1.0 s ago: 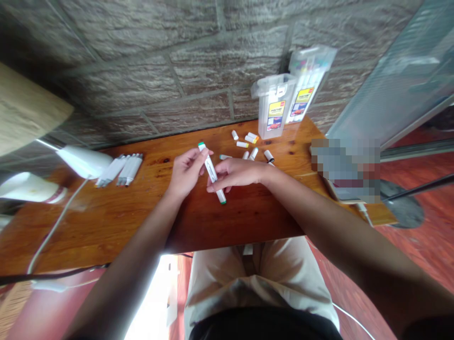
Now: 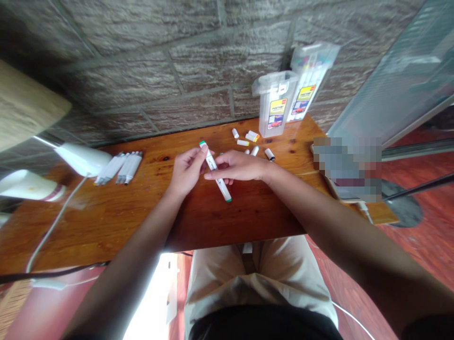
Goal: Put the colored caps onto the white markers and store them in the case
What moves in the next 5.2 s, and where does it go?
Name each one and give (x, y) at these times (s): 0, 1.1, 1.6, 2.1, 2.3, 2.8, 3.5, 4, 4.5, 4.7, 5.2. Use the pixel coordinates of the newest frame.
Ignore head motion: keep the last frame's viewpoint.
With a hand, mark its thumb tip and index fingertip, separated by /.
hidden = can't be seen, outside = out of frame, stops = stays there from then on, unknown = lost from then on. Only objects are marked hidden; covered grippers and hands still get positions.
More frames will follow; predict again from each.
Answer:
white marker with green caps: (216, 172) (216, 147) (221, 145) (234, 121) (241, 112) (304, 65) (293, 28) (271, 79) (268, 98) (267, 101) (263, 103)
left hand: (211, 146)/(212, 158) (191, 133)/(203, 148) (188, 135)/(202, 149) (189, 135)/(203, 150) (188, 135)/(203, 151) (192, 139)/(206, 154) (191, 141)/(206, 154) (199, 144)/(209, 158) (201, 145)/(209, 159) (201, 146)/(209, 159) (199, 146)/(206, 159)
right hand: (204, 181)/(212, 180) (206, 154)/(218, 158) (210, 150)/(216, 144) (227, 120)/(227, 123) (236, 107)/(238, 104) (294, 71)/(291, 65) (286, 29)/(286, 44) (268, 66)/(271, 65) (266, 77)/(267, 74) (269, 77)/(267, 74) (253, 11)/(253, 24)

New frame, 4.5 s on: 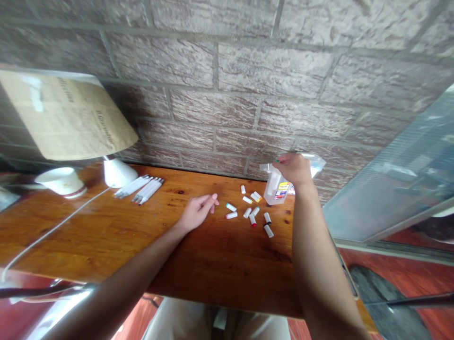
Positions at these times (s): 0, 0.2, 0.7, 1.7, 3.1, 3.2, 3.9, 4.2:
right hand: (276, 163)/(277, 161) (278, 164)/(277, 161) (274, 143)/(273, 145) (222, 205)/(230, 218) (271, 182)/(301, 171) (270, 184)/(294, 175) (265, 186)/(289, 180) (264, 188)/(286, 181)

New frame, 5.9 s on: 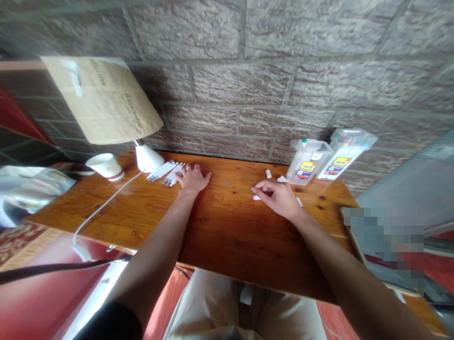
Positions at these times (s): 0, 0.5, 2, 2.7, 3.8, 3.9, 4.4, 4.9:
uncapped white marker: (178, 176) (218, 177) (223, 182) (228, 182) stops
left hand: (209, 173)/(198, 168) (221, 173)/(224, 175) (234, 179)/(228, 184) stops
right hand: (254, 190)/(255, 194) (254, 191)/(254, 195) (260, 184)/(259, 186) (281, 174)/(279, 177) (251, 201)/(251, 200) (251, 201)/(250, 200) (250, 201)/(250, 200) (250, 202)/(252, 204)

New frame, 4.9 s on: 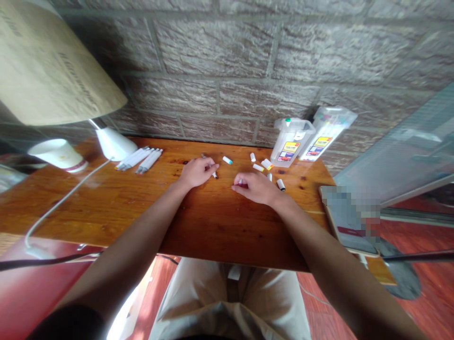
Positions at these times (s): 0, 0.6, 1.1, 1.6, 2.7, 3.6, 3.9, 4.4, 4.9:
white cap with pink end: (240, 181) (239, 180) (240, 181) (239, 179) (239, 180) (246, 175) (253, 177) stops
right hand: (234, 186)/(236, 188) (234, 186)/(234, 183) (234, 186)/(235, 185) (234, 186)/(235, 185) (234, 186)/(236, 186) (243, 178)/(244, 174) (256, 166)/(257, 166) (272, 167)/(282, 177) (277, 179)/(280, 184)

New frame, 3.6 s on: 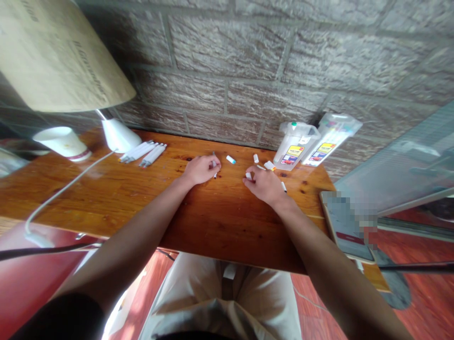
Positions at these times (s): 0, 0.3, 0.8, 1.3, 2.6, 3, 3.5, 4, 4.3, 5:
uncapped white marker: (214, 166) (215, 166) (215, 166) (215, 165) (214, 167) (213, 168) (214, 166) (234, 159) (251, 173) (267, 169)
white cap with dark end: hidden hidden (273, 179) (273, 179) (240, 182) stops
left hand: (219, 166)/(219, 167) (220, 165)/(219, 167) (220, 166)/(219, 167) (220, 166)/(219, 167) (223, 165)/(218, 169) (222, 168)/(217, 171) (217, 168)/(216, 166) (234, 160)/(228, 165) (249, 171)/(240, 179) (243, 189)/(236, 188)
right hand: (245, 178)/(247, 175) (259, 167)/(260, 167) (275, 170)/(284, 180) (279, 182)/(282, 187) (238, 187)/(237, 185) (237, 189)/(237, 189) (236, 191)/(238, 192) (248, 158)/(245, 172) (256, 150)/(251, 166) (278, 140)/(264, 164)

